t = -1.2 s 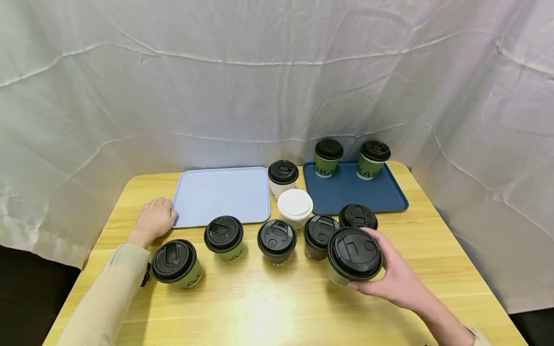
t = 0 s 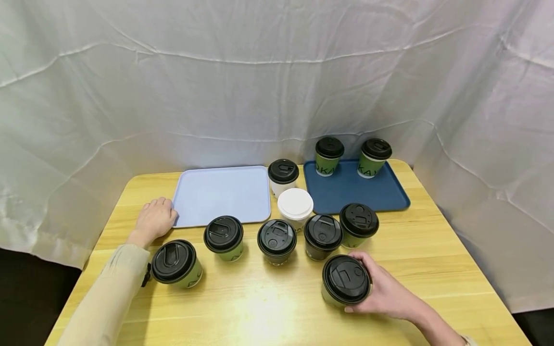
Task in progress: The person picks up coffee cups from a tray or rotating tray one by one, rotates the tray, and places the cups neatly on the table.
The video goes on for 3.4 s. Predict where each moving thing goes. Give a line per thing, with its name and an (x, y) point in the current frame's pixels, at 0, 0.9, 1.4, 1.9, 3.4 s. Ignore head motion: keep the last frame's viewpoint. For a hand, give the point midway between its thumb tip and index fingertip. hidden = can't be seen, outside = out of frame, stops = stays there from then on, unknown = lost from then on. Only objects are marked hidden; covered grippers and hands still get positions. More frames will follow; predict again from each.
right hand: (347, 282) (376, 237) (393, 170) (396, 154) (383, 156)

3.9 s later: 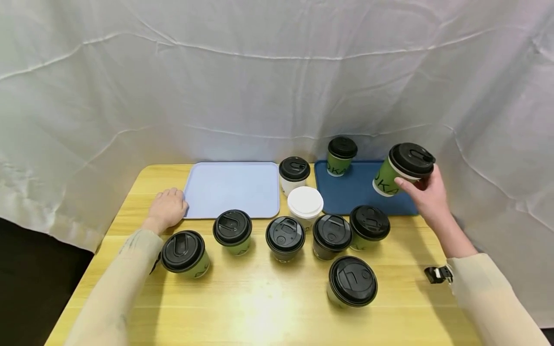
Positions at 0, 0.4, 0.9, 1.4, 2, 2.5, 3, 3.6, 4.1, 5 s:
green coffee cup with black lid: (403, 169) (401, 184) (376, 226) (323, 288) (282, 304) (279, 297) stops
right hand: (406, 169) (402, 186) (375, 234) (327, 287) (290, 304) (285, 299) (289, 293) (333, 248) (384, 192) (375, 146)

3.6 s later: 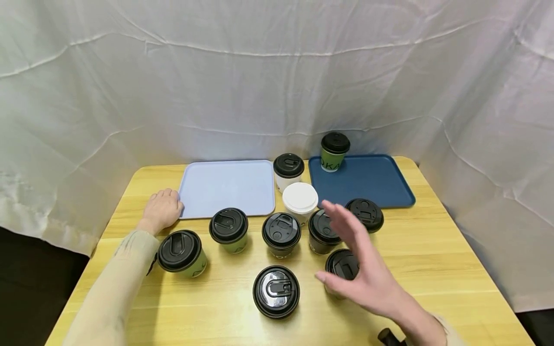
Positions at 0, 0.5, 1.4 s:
right hand: (328, 241) (376, 184) (367, 140)

